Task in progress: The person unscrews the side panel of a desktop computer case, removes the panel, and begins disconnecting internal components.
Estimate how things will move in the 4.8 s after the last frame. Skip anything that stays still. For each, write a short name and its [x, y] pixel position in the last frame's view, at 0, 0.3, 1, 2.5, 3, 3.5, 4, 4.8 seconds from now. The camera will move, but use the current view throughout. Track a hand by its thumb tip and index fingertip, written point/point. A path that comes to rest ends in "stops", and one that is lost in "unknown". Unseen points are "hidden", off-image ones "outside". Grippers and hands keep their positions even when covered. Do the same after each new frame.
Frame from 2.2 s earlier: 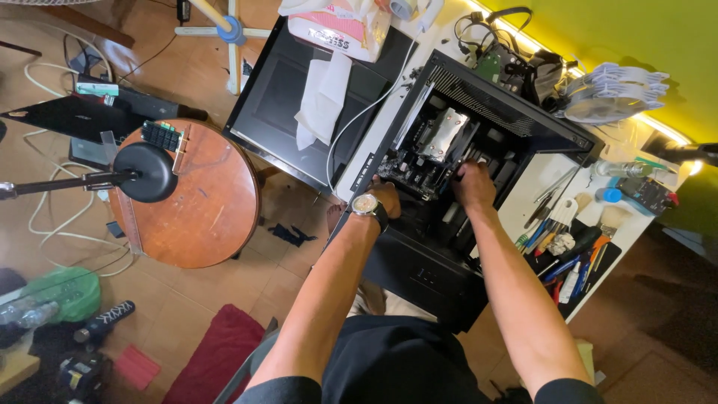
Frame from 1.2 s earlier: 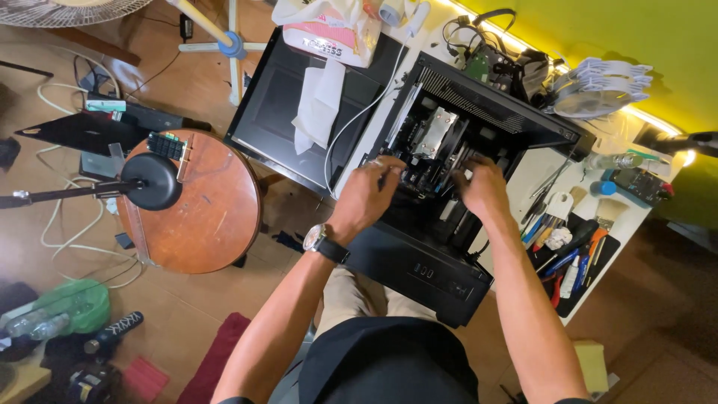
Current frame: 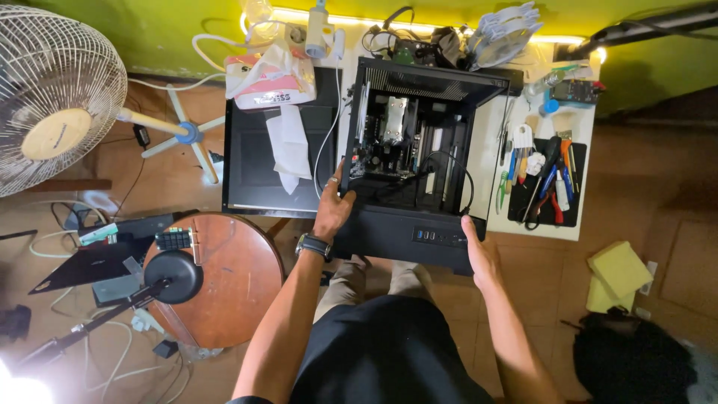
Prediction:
black internal cable: [440, 160] [440, 160] [440, 160] [425, 143] [425, 154] [423, 167] [423, 182] [425, 184]
right hand: [465, 221]/[475, 240] [464, 222]/[473, 242] [471, 214]/[482, 225] [423, 149]/[428, 123] [423, 154]/[420, 149] [422, 171]/[422, 165] [427, 190]/[427, 187] [345, 187]/[364, 198]

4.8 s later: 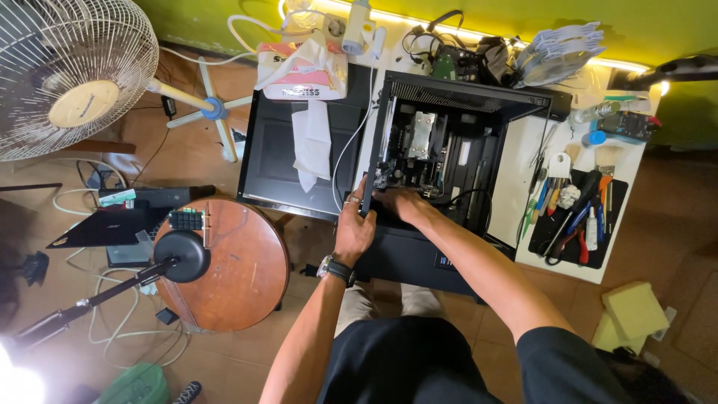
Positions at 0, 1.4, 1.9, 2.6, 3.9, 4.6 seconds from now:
black internal cable: [447, 202] [449, 167] [452, 154] [454, 146] [448, 169] [451, 177]
right hand: [363, 195]/[382, 207] [445, 163]/[445, 161] [453, 153]/[456, 149] [452, 143]/[462, 141] [444, 170]/[447, 165] [453, 178]/[454, 172]

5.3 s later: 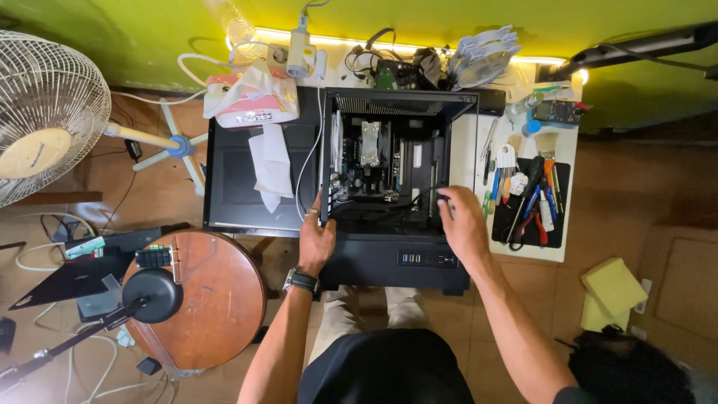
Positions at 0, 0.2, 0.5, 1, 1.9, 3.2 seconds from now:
black desktop computer case: [393, 186] [392, 187] [393, 188] [392, 189] [399, 189] [450, 214]
black internal cable: [426, 193] [403, 195] [401, 204] [413, 204] [412, 198] [412, 198]
left hand: [333, 222]/[323, 188] [334, 225]/[325, 190] [333, 224]/[325, 190] [334, 224]/[326, 189] [338, 200]/[322, 172] [385, 219]/[388, 196]
right hand: [442, 200]/[440, 192] [410, 209]/[402, 200] [408, 213]/[406, 213] [419, 208]/[417, 201] [453, 261]/[444, 266] [540, 287]/[529, 291]

